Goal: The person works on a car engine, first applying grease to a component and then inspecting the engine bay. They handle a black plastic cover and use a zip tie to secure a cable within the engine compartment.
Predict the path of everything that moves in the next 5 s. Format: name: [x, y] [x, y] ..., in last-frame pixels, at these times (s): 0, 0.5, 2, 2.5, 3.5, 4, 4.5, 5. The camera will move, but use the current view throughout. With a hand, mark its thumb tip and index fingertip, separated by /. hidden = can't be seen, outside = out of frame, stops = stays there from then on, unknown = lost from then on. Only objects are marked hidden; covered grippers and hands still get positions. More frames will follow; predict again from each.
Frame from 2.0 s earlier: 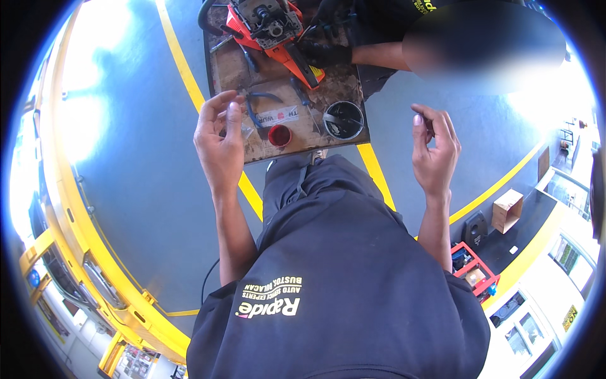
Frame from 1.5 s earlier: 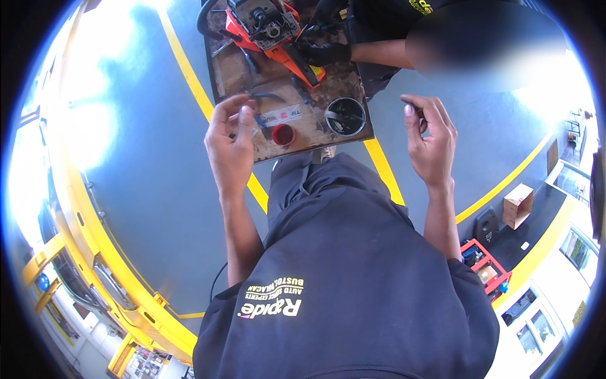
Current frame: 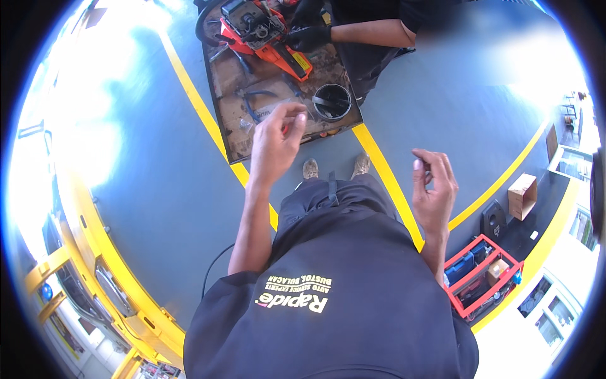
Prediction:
left hand: [303, 116]/[301, 109] [354, 122]/[348, 113] [317, 142]/[313, 132] [319, 144]/[314, 134] [327, 153]/[323, 140] [326, 155]/[322, 143] [327, 154]/[322, 141] [305, 155]/[301, 143]
right hand: [421, 160]/[419, 153] [452, 125]/[449, 118] [401, 140]/[398, 132] [402, 135]/[397, 128] [385, 144]/[381, 136] [387, 143]/[383, 136] [384, 142]/[380, 134] [340, 56]/[338, 51]

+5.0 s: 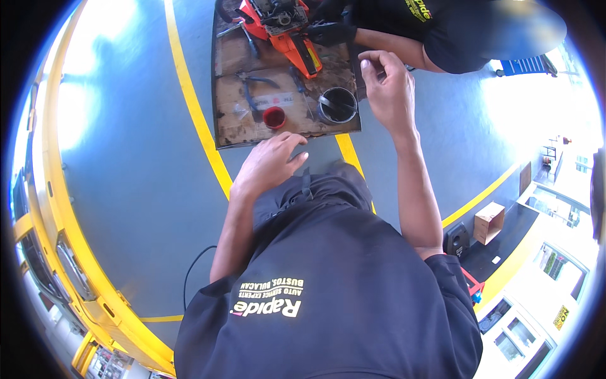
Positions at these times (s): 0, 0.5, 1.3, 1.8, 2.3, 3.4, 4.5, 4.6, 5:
left hand: [305, 156]/[301, 142] [280, 60]/[284, 59] [283, 44]/[300, 39] [294, 45]/[305, 39] [289, 47]/[302, 41] stops
right hand: [368, 65]/[366, 60] [316, 49]/[312, 51] [312, 29]/[313, 26] [307, 44]/[310, 39] [302, 46]/[305, 41] [311, 54]/[310, 49] [305, 45]/[310, 44] stops

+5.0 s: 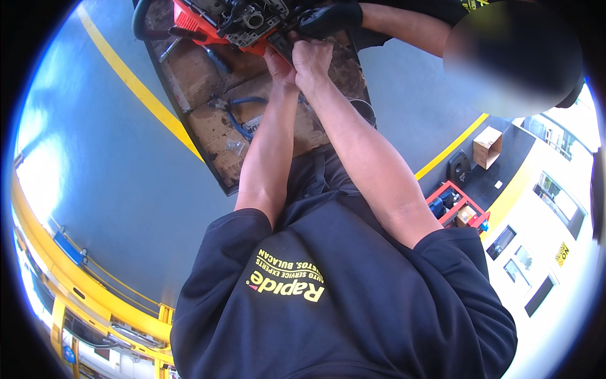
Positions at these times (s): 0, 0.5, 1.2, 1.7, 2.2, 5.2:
left hand: [261, 35]/[284, 21] [266, 34]/[286, 23] [264, 41]/[279, 29] [256, 47]/[273, 37] [228, 60]/[230, 54] unknown
right hand: [292, 36]/[296, 32] [293, 35]/[290, 30] [292, 35]/[288, 33] [284, 32]/[282, 29] [400, 103]/[391, 96] [527, 19]/[524, 17]

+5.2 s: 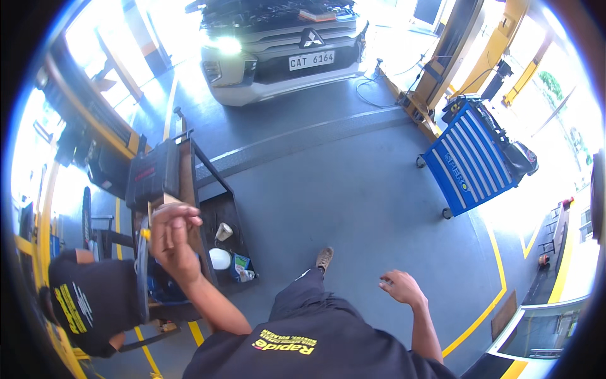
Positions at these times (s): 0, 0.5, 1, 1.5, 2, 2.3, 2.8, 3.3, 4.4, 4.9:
left hand: [184, 215]/[192, 207] [411, 181]/[411, 184] [426, 129]/[424, 135] [410, 83]/[410, 87] [401, 57]/[400, 60] [387, 45]/[384, 48] [385, 47]/[382, 48] [389, 62]/[388, 63] [347, 25]/[344, 26] [316, 18]/[305, 10]
right hand: [383, 286]/[384, 281] [412, 244]/[405, 248] [433, 164]/[428, 171] [424, 105]/[420, 109] [420, 81]/[418, 84] [402, 49]/[400, 50] [387, 43]/[386, 44] [387, 43]/[385, 45] [364, 27]/[363, 28] [341, 12]/[339, 13]

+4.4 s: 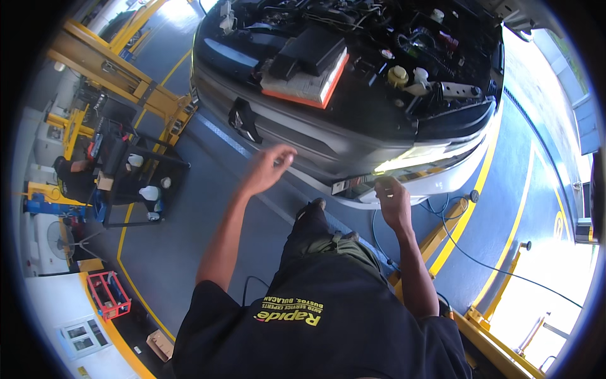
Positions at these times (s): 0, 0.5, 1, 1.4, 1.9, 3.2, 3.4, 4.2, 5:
black plastic fuse box cover: [309, 50] [317, 53] [295, 49] [317, 65] [295, 69] [284, 75] [284, 73] [291, 82] [291, 75]
left hand: [293, 159]/[294, 154] [304, 75]/[291, 46] [254, 66]/[305, 77] [245, 57]/[292, 76] [223, 47]/[254, 49] [215, 55]/[248, 61] [215, 54]/[246, 60] [219, 66]/[235, 61] [224, 60]/[248, 57]
right hand: [378, 185]/[378, 182] [343, 106]/[345, 102] [348, 63]/[352, 56] [341, 79]/[347, 75] [340, 93]/[346, 86] [329, 100]/[337, 95] stops

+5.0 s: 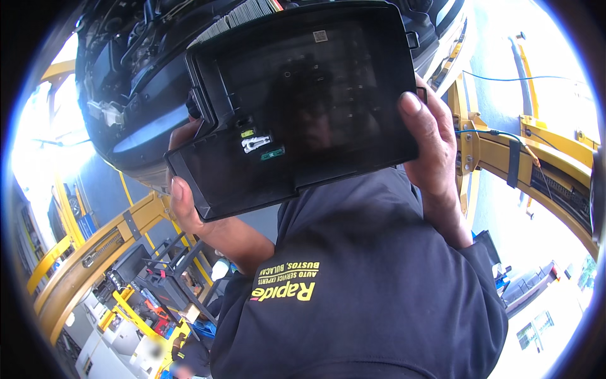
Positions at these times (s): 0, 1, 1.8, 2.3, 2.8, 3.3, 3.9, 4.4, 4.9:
left hand: [167, 189]/[185, 145] [174, 187]/[174, 148] [182, 192]/[163, 166] [186, 190]/[167, 166] [187, 188]/[165, 168] [190, 188]/[164, 175] [195, 184]/[164, 176] [200, 183]/[165, 184] [176, 188]/[180, 150]
right hand: [410, 95]/[382, 77] [412, 95]/[385, 78] [412, 84]/[383, 71] [412, 84]/[381, 67] [413, 92]/[381, 74] [422, 88]/[389, 68] stops

